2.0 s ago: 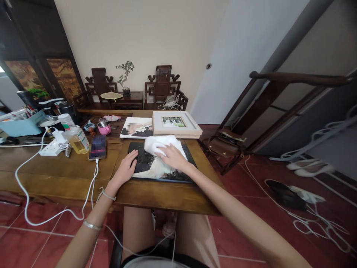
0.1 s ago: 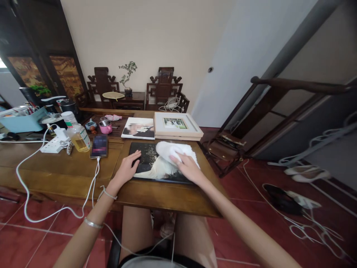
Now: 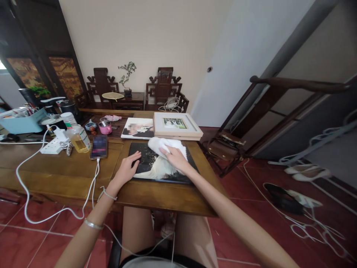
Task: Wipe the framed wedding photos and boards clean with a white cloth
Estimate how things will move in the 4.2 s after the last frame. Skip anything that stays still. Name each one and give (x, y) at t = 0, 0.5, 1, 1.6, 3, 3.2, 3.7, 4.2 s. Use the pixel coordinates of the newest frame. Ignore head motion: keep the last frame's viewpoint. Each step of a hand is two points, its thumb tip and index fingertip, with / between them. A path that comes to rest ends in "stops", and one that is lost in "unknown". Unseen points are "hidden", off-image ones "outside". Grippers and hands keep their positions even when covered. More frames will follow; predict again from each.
white cloth: (167, 147) (158, 145) (192, 167) (181, 144) (183, 182) (178, 163) (171, 153) (170, 162)
right hand: (160, 149)/(157, 148) (155, 145)/(152, 144) (186, 182)/(180, 179) (174, 149)/(171, 148) (179, 198)/(171, 194) (172, 175)/(167, 171) (161, 161)/(159, 158) (166, 174)/(161, 171)

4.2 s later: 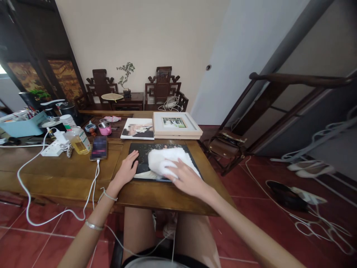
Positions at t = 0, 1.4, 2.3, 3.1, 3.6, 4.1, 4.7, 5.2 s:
white cloth: (170, 162) (159, 154) (154, 142) (189, 155) (149, 165) (236, 113) (270, 127) (192, 163)
dark wedding photo board with white back and gold stand: (163, 162) (165, 162) (164, 161) (162, 162) (167, 167) (182, 134) (160, 158) (164, 163)
left hand: (138, 161)/(141, 154) (134, 154)/(137, 147) (141, 160)/(142, 155) (135, 152)/(135, 145) (112, 135)/(125, 132) (142, 162)/(142, 157) (126, 153)/(130, 155) (135, 151)/(135, 154)
right hand: (166, 174)/(161, 171) (150, 166)/(147, 162) (144, 144)/(144, 141) (179, 160)/(176, 158) (139, 192)/(134, 183) (200, 132)/(204, 131) (246, 138)/(265, 134) (198, 175)/(186, 176)

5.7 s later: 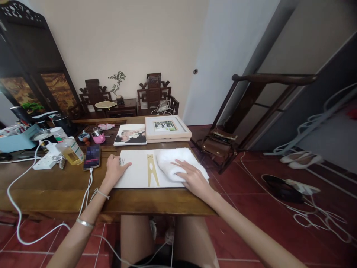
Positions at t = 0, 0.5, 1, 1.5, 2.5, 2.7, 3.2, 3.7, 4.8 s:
white cloth: (180, 163) (173, 151) (176, 156) (178, 159) (171, 149) (178, 161) (174, 153) (188, 178) (185, 180)
left hand: (132, 163)/(125, 161) (132, 168)/(132, 159) stops
right hand: (188, 179)/(174, 178) (174, 163)/(163, 159) (178, 170)/(167, 165) (177, 174)/(167, 169) (171, 161)/(163, 158) (180, 176)/(167, 174) (175, 165)/(165, 161) (191, 190)/(175, 187) (191, 199)/(176, 197)

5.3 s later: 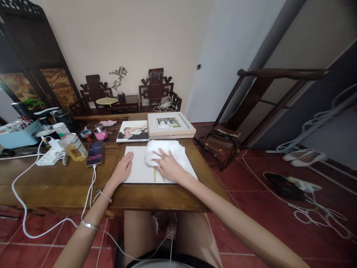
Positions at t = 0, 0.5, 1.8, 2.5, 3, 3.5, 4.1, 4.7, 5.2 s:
white cloth: (165, 153) (165, 163) (147, 156) (150, 147) (165, 145) (191, 175) (179, 150) (183, 156) (187, 168)
left hand: (132, 161)/(136, 154) (132, 161)/(136, 155) (126, 154)/(130, 149) (133, 162)/(136, 156) stops
right hand: (160, 167)/(152, 162) (163, 178)/(152, 172) (141, 172)/(134, 167) (140, 152)/(137, 153) (158, 148)/(156, 147) (195, 195)/(184, 196) (177, 161)/(171, 160) (180, 166)/(176, 166) (187, 184)/(177, 183)

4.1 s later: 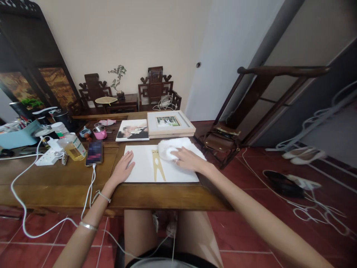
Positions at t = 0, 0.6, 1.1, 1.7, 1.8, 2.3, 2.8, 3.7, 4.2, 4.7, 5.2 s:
white cloth: (178, 149) (182, 155) (186, 167) (173, 144) (172, 144) (190, 176) (166, 152) (158, 146) (161, 176) (152, 151) (159, 162)
right hand: (176, 160)/(171, 159) (179, 164)/(175, 165) (186, 183)/(177, 182) (169, 151)/(166, 152) (168, 150)/(166, 151) (192, 193)/(186, 196) (160, 162)/(154, 161) (152, 157)/(147, 153) (158, 196)/(149, 191) (144, 166)/(138, 160) (158, 173)/(151, 169)

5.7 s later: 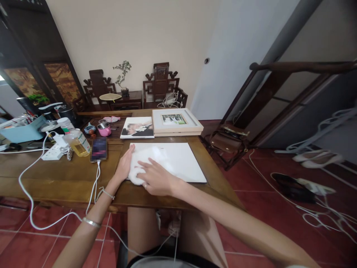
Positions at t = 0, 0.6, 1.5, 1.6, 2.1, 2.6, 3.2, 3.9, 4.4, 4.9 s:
white cloth: (150, 165) (150, 142) (195, 169) (196, 170) (184, 143) (193, 170) (185, 150) (180, 141) (196, 177) (172, 145)
left hand: (132, 152)/(136, 146) (139, 160)/(140, 152) stops
right hand: (144, 182)/(138, 179) (143, 145)/(140, 145) (197, 182)/(189, 179) (198, 183)/(189, 180) (179, 150)/(175, 149) (196, 186)/(190, 186) (181, 162)/(177, 162) (177, 146)/(175, 148) (206, 187)/(201, 187) (168, 152)/(164, 154)

